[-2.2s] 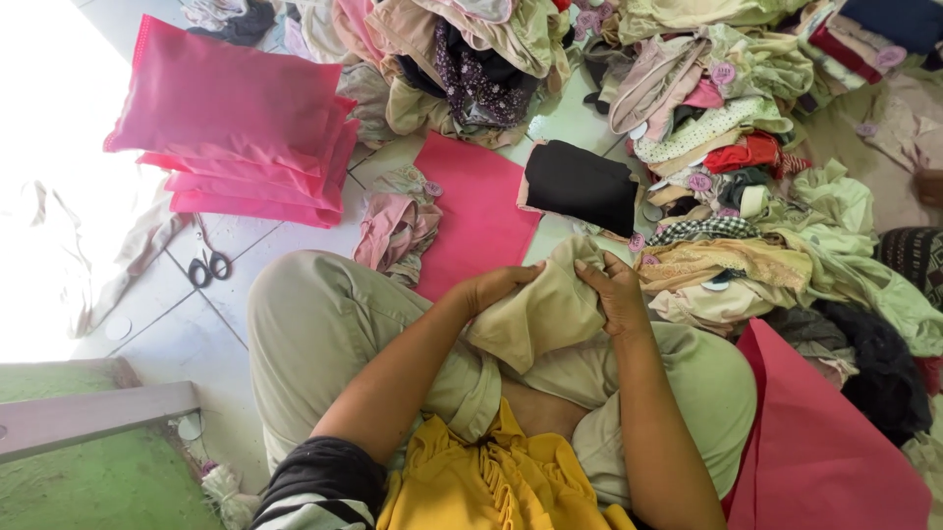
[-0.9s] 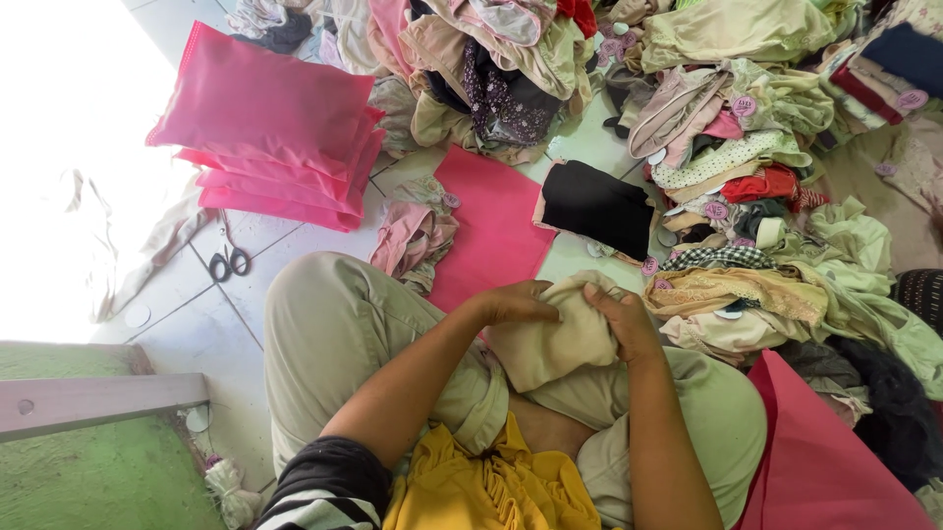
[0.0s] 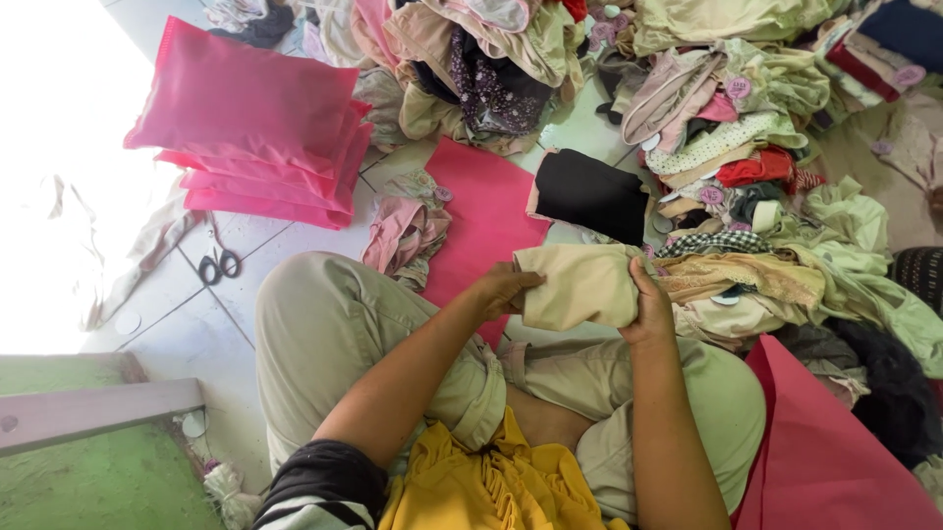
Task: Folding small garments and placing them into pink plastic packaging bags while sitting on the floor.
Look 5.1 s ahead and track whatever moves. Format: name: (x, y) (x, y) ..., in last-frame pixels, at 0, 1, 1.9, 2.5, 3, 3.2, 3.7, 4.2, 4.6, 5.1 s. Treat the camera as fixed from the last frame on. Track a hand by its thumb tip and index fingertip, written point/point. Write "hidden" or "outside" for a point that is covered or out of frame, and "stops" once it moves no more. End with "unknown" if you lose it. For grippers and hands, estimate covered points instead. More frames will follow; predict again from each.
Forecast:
beige underwear: (579, 286) (606, 208) (604, 211) (594, 209) stops
pale pink underwear: (402, 236) (402, 236) (402, 236) (402, 236) (402, 236) (402, 236) (381, 243) (444, 229) (516, 315) (559, 302)
left hand: (542, 279)/(533, 277) (562, 193)/(554, 189) (593, 214)/(582, 182) (588, 202)/(579, 175) (532, 253)/(525, 224) (462, 246)/(462, 227) (426, 238)/(417, 230) (448, 227)/(456, 216) (510, 286)/(520, 273) (500, 288)/(514, 274)
right hand: (642, 264)/(628, 260) (642, 210)/(648, 224) (628, 223)/(649, 223) (607, 214)/(634, 204) (627, 227)/(649, 217) (603, 245)/(620, 234) (520, 369)/(520, 338) (540, 336)/(544, 317) (542, 308)/(537, 305) (657, 281)/(651, 285)

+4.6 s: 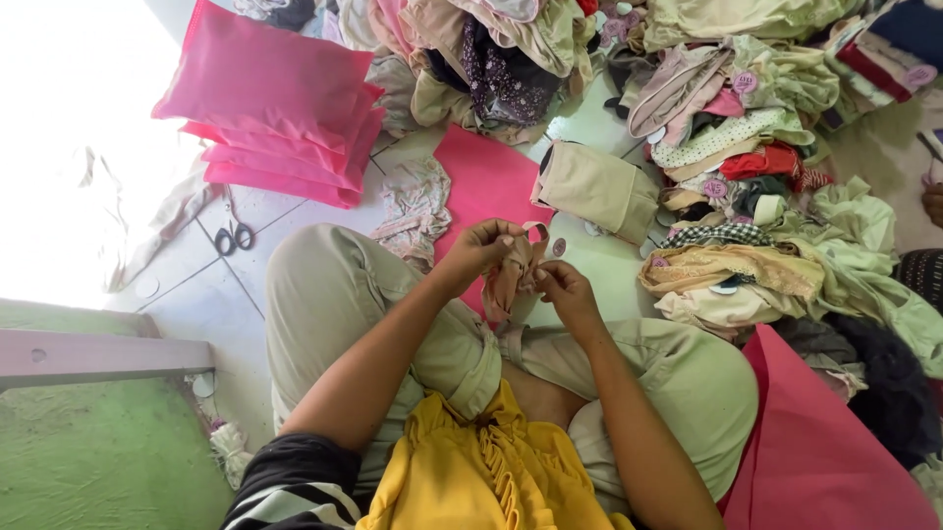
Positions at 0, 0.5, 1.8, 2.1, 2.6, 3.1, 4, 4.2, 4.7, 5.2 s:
pale pink underwear: (513, 268) (554, 260) (532, 247) (534, 250) (541, 264) (531, 264) (540, 253) (542, 249) (557, 256) (614, 163)
left hand: (510, 245)/(519, 235) (500, 249)/(514, 236) (520, 268)/(524, 257) (517, 270)/(523, 256) (493, 227)/(496, 212) (429, 187)/(429, 187) (423, 194)/(409, 184) (425, 195)/(408, 184) (416, 206)/(422, 171) (459, 118)/(494, 81)
right hand: (540, 272)/(536, 271) (650, 252)/(645, 256) (541, 274)/(544, 248) (538, 275)/(554, 243) (599, 262)/(601, 242) (612, 266)/(617, 240) (656, 263)/(668, 259) (661, 260)/(681, 259) (724, 290)/(719, 281) (795, 210)/(772, 194)

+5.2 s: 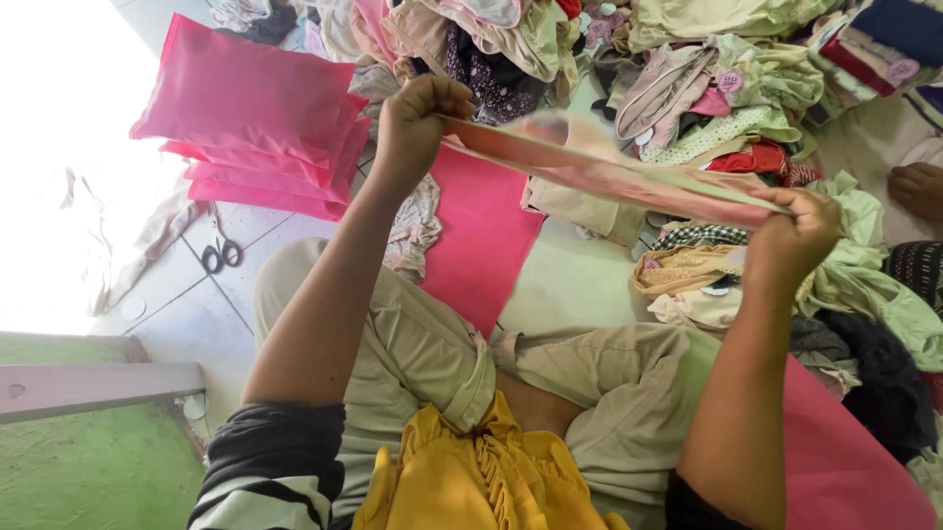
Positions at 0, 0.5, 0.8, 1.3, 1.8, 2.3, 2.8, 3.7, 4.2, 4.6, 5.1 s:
pale pink underwear: (597, 169) (522, 250) (521, 258) (524, 257) (522, 263) (515, 255) (513, 253) (517, 273) (524, 275) (518, 274) (530, 269)
left hand: (435, 127)/(469, 89) (436, 251)/(438, 250) (431, 266)/(430, 269) (469, 268)/(470, 275) (478, 273)/(479, 276) (477, 268)/(480, 271) (479, 267)/(481, 270) (472, 255)/(477, 258) (484, 276)/(490, 248) (457, 254)/(446, 240) (470, 231)/(458, 229)
right hand: (783, 211)/(759, 196) (628, 304)/(611, 296) (613, 301)/(624, 291) (533, 286)/(534, 272) (532, 252)/(533, 237) (520, 225)/(518, 214) (533, 215)/(532, 220) (515, 304)/(515, 295) (520, 303)/(513, 275) (520, 304)/(511, 276) (496, 304)/(506, 271)

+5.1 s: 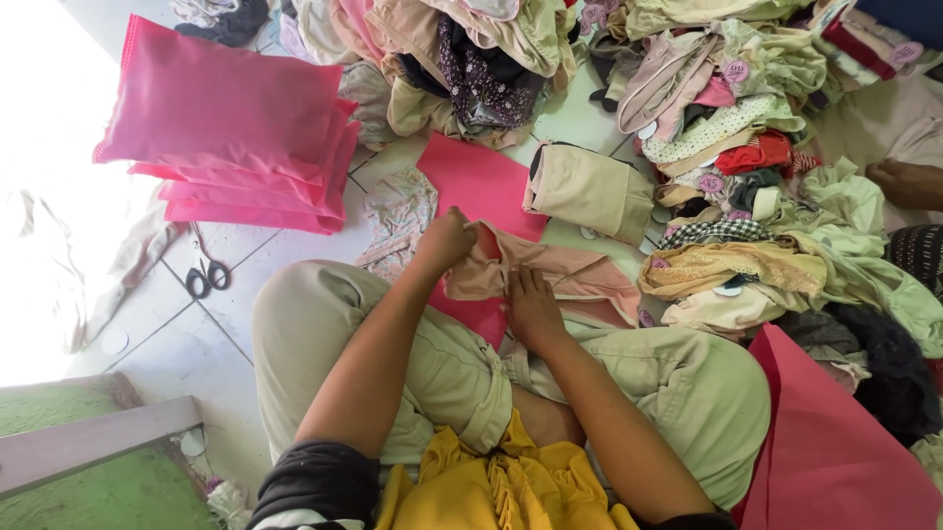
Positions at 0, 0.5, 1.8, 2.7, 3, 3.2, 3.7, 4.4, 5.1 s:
pale pink underwear: (539, 271) (527, 271) (584, 290) (573, 291) (578, 278) (590, 258) (610, 178) (595, 167) (574, 178)
left hand: (475, 233)/(461, 229) (456, 227)/(446, 223) (638, 290)/(616, 272) (546, 292)/(531, 280) (544, 277)/(533, 265) (551, 260)/(544, 246) (571, 176)/(559, 155) (569, 212)/(568, 164) (520, 295)/(510, 262)
right hand: (505, 309)/(514, 273) (497, 316)/(507, 275) (638, 275)/(630, 278) (619, 308)/(622, 290) (623, 303)/(623, 286) (639, 281)/(638, 261) (648, 190)/(660, 186) (588, 192)/(623, 168) (573, 241)/(589, 209)

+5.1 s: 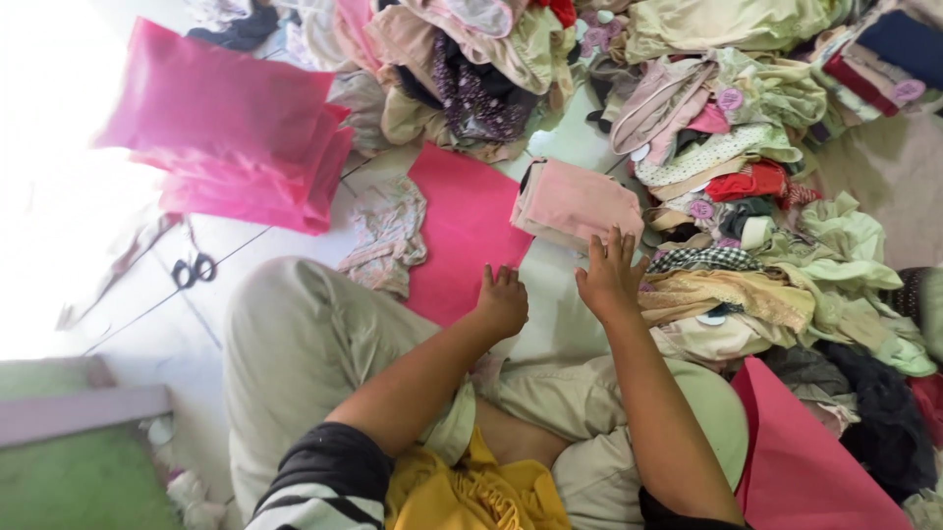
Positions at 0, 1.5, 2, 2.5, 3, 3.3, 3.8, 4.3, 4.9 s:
white floral underwear: (386, 236) (383, 215) (415, 253) (492, 332) (539, 405) (621, 387) (522, 258) (479, 247) (492, 257)
left hand: (522, 320)/(514, 285) (412, 225)/(408, 216) (468, 298)/(478, 277) (478, 322)/(483, 294) (552, 400)/(535, 361) (500, 354)/(502, 327) (382, 220)/(394, 210) (370, 263)/(375, 263) (445, 255)/(445, 257)
right hand: (578, 270)/(597, 239) (499, 336)/(497, 317) (495, 331)/(513, 297) (517, 326)/(516, 321) (591, 410)/(582, 400) (902, 402)/(900, 383) (698, 213)/(690, 203) (568, 325)/(561, 312) (491, 323)/(517, 291)

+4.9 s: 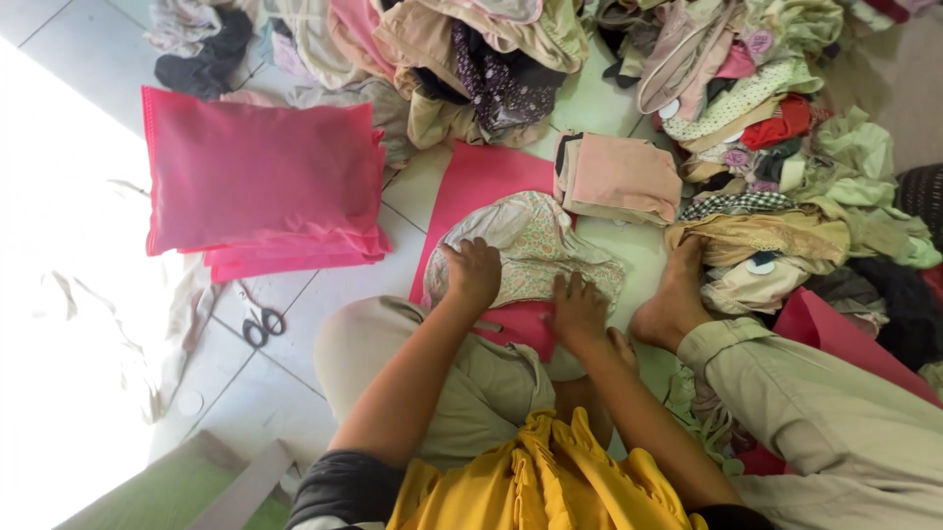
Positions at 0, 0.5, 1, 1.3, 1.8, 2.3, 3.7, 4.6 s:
white floral underwear: (526, 250) (526, 258) (523, 255) (536, 264) (514, 269) (536, 268) (502, 257) (487, 257)
left hand: (482, 263)/(481, 263) (486, 265)/(479, 251) (483, 271)/(475, 253) (464, 287)/(455, 271) (416, 305)/(409, 295) (446, 289)/(442, 289) (422, 298)/(423, 301) (419, 278)/(409, 267)
right hand: (547, 317)/(562, 278) (540, 318)/(560, 276) (540, 318)/(559, 276) (549, 320)/(568, 280) (583, 330)/(581, 314) (637, 294)/(627, 294) (602, 303)/(599, 312) (495, 177)/(493, 172)

